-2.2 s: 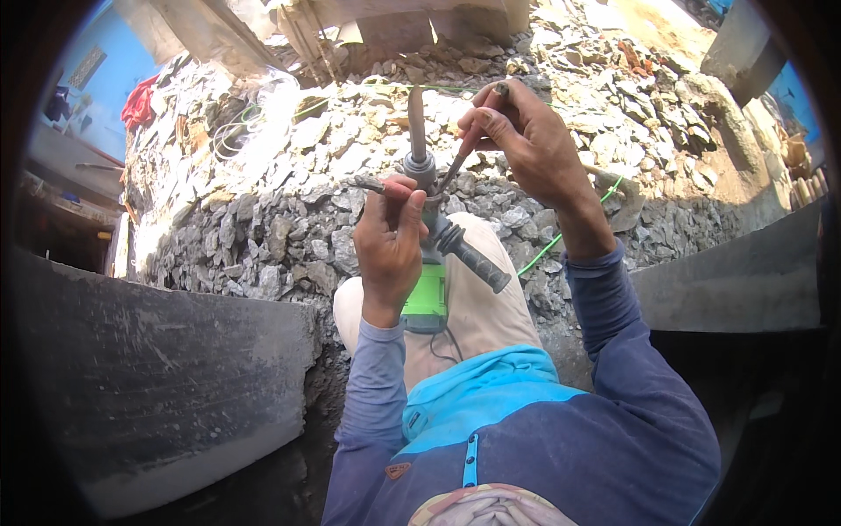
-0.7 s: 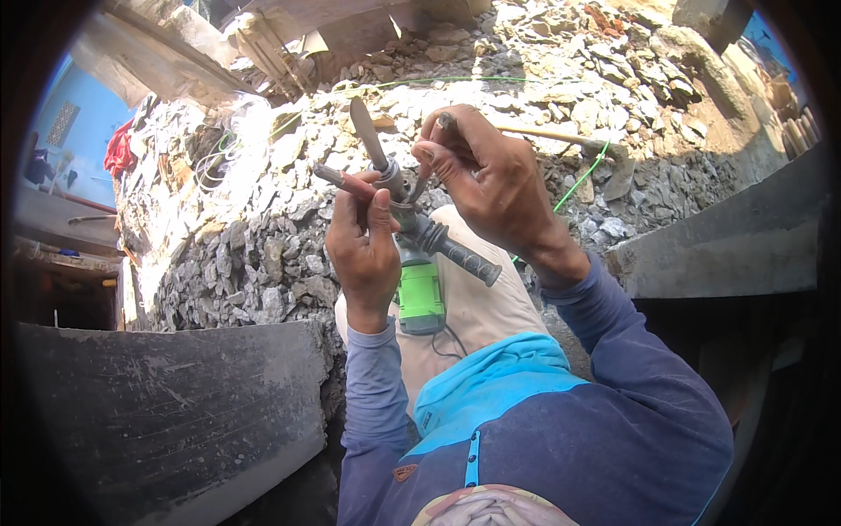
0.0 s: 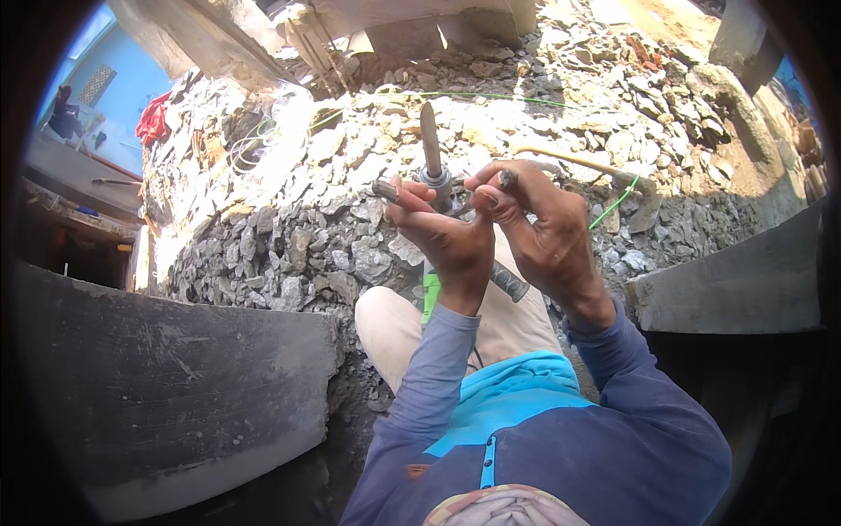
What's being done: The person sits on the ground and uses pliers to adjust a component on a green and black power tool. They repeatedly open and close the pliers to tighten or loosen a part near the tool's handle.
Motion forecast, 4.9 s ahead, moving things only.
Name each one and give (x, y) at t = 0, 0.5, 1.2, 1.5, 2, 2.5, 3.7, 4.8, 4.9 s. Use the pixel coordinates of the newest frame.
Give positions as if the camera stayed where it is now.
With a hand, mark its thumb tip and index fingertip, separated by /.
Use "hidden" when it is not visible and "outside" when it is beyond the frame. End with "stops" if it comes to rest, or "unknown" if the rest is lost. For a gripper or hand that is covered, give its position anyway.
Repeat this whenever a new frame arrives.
red-handled pliers: (463, 209) (479, 233) (449, 203) (456, 198) (464, 194) (473, 190) (489, 208) (484, 171) (485, 171)
left hand: (498, 187)/(399, 179) (493, 247)/(474, 213) (430, 225)/(421, 227) (438, 213)/(427, 213) (453, 203)/(442, 203) (462, 193)/(458, 158) (489, 179)/(506, 185) (581, 195)/(559, 140) (581, 196)/(560, 140)
right hand: (482, 193)/(484, 180) (497, 201)/(495, 192) (511, 118)/(493, 122) (515, 115)/(497, 121) (507, 127)/(495, 128) (496, 143)/(495, 140) (528, 189)/(519, 179) (526, 91)/(507, 98) (526, 91)/(508, 98)

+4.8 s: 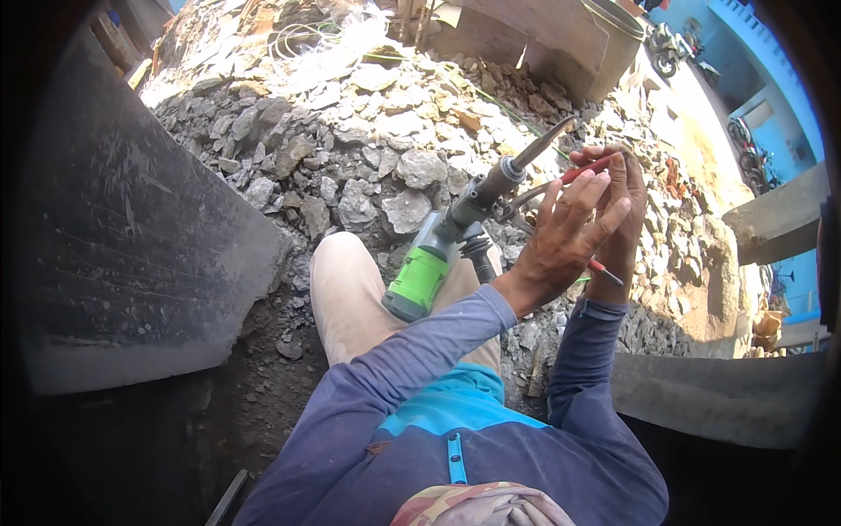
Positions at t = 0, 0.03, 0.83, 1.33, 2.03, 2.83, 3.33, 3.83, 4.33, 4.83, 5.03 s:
red-handled pliers: (549, 188) (549, 189) (542, 195) (590, 228) (584, 239) (597, 232) (602, 232) (597, 227) (595, 222) (588, 227) (584, 226)
left hand: (607, 253)/(629, 206) (606, 254)/(628, 206) (609, 231)/(623, 188) (604, 219)/(592, 168) (591, 236)/(605, 217) (604, 234)/(609, 183) (602, 228)/(610, 174) (599, 224)/(609, 162) (594, 213)/(600, 162) (594, 208)/(602, 184) (591, 229)/(607, 205)
right hand: (622, 156)/(602, 149) (622, 156)/(602, 149) (626, 174)/(612, 169) (629, 182)/(615, 176) (633, 220)/(620, 213) (635, 189)/(622, 183) (636, 180)/(622, 173) (630, 169)/(619, 160) (629, 168)/(615, 161) (631, 182)/(617, 177) (633, 207)/(621, 201)

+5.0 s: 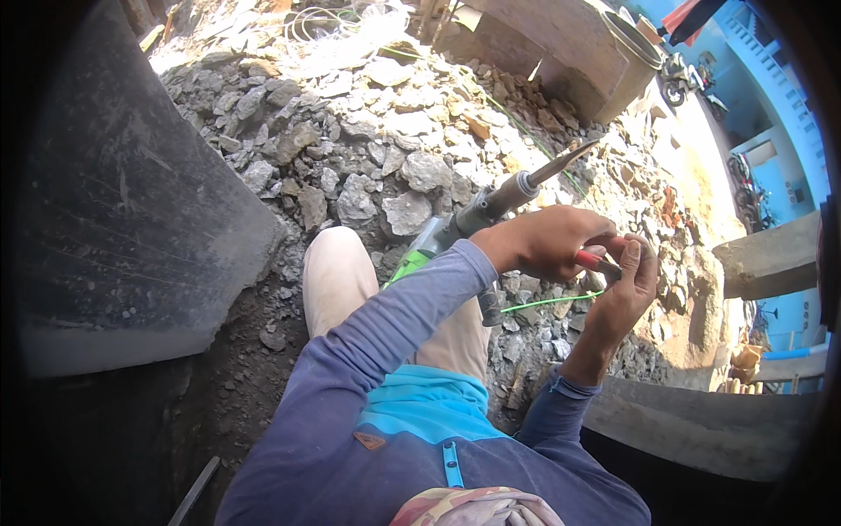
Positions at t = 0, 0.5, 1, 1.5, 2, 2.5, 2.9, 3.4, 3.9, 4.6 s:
red-handled pliers: (587, 256) (597, 280) (596, 264) (595, 255) (588, 259) (575, 239) (568, 230) (565, 225) (576, 261) (574, 251)
left hand: (593, 260)/(611, 239) (601, 277)/(634, 231) (599, 260)/(625, 209) (597, 237)/(617, 190) (592, 252)/(609, 217) (574, 288)/(592, 241) (590, 287)/(611, 252) (589, 276)/(604, 240) (586, 250)/(594, 220) (579, 268)/(595, 251)
right hand: (637, 244)/(625, 236) (648, 236)/(635, 226) (638, 214)/(626, 204) (635, 210)/(621, 201) (630, 236)/(619, 224) (628, 247)/(617, 236) (643, 234)/(632, 223) (635, 225)/(625, 215) (637, 234)/(624, 223) (630, 267)/(620, 256)

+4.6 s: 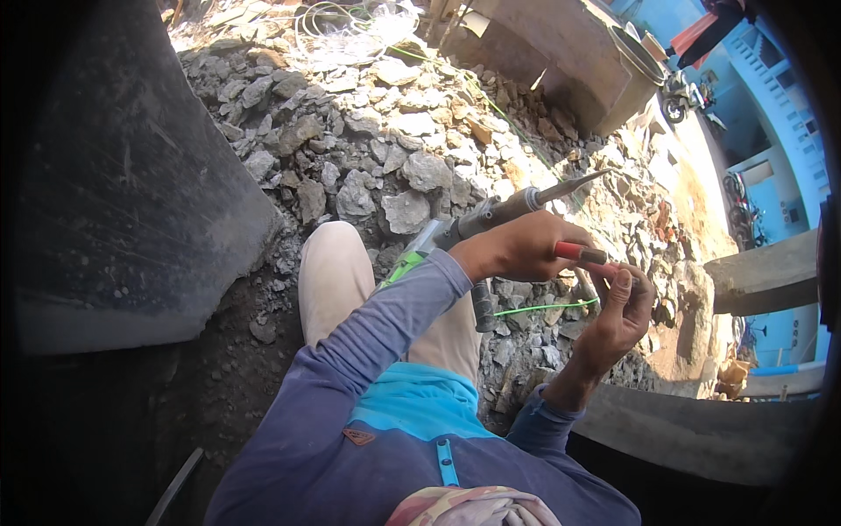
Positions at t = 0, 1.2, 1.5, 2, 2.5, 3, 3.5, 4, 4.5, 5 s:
red-handled pliers: (573, 255) (586, 259) (584, 262) (579, 264) (579, 261) (577, 263) (562, 265) (583, 284) (583, 266) (583, 261)
left hand: (576, 272)/(593, 256) (590, 248)/(610, 204) (594, 254)/(609, 202) (581, 259)/(605, 211) (583, 257)/(605, 211) (587, 254)/(602, 224) (562, 281)/(598, 256) (595, 282)/(619, 242) (591, 258)/(611, 219) (587, 253)/(606, 217)
right hand: (627, 273)/(617, 262) (634, 210)/(623, 202) (632, 203)/(620, 194) (631, 216)/(621, 207) (632, 219)/(621, 212) (632, 231)/(622, 224) (622, 280)/(614, 269) (642, 250)/(631, 238) (636, 223)/(625, 214) (633, 221)/(621, 213)

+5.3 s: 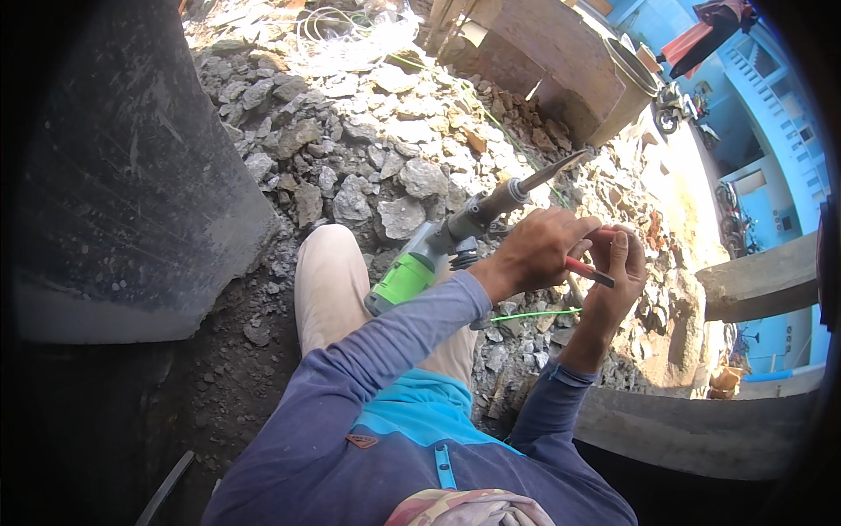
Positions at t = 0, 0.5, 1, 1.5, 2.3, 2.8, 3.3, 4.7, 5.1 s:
red-handled pliers: (573, 262) (571, 271) (568, 294) (576, 278) (576, 272) (572, 271) (565, 280) (577, 273) (574, 271)
left hand: (579, 252)/(596, 223) (567, 279)/(595, 244) (574, 290)/(601, 256) (591, 284)/(604, 233) (586, 268)/(602, 228) (574, 253)/(591, 228) (570, 285)/(590, 248) (586, 274)/(602, 229) (584, 271)/(599, 227)
right hand: (622, 235)/(614, 227) (622, 258)/(614, 250) (622, 274)/(611, 265) (626, 241)/(617, 231) (617, 233)/(608, 227) (620, 244)/(610, 237) (613, 265)/(604, 258) (622, 234)/(612, 228) (619, 235)/(610, 228)

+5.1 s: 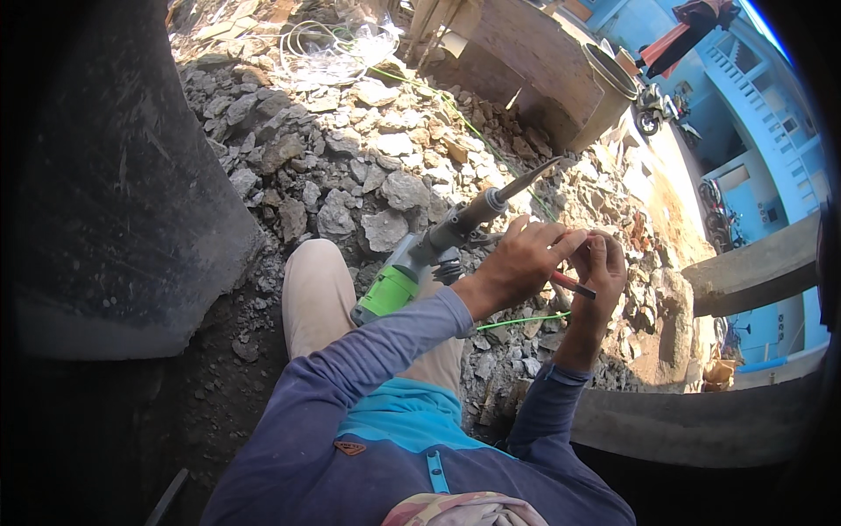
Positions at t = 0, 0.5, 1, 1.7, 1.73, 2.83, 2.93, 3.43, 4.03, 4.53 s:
red-handled pliers: (557, 276) (552, 280) (528, 302) (468, 345) (470, 347) (479, 330) (477, 321) (496, 289) (512, 283) (514, 285)
green and black hammer drill: (432, 243) (432, 243) (432, 243) (432, 243) (432, 243) (419, 243) (413, 235) (413, 234) (420, 249) (423, 258)
left hand: (567, 276)/(580, 232) (561, 269)/(578, 248) (535, 299)/(536, 288) (512, 413)/(522, 390) (512, 416)/(520, 393) (392, 267)/(380, 254) (394, 269)/(382, 254) (406, 267)/(386, 255) (414, 284)/(395, 263) (408, 237)/(401, 215)
right hand: (601, 239)/(591, 233) (601, 259)/(591, 253) (561, 299)/(552, 292) (466, 387)/(469, 362) (464, 388)/(467, 362) (463, 319)/(469, 323) (462, 311)/(467, 315) (483, 277)/(490, 286) (500, 272)/(501, 282) (504, 277)/(502, 286)

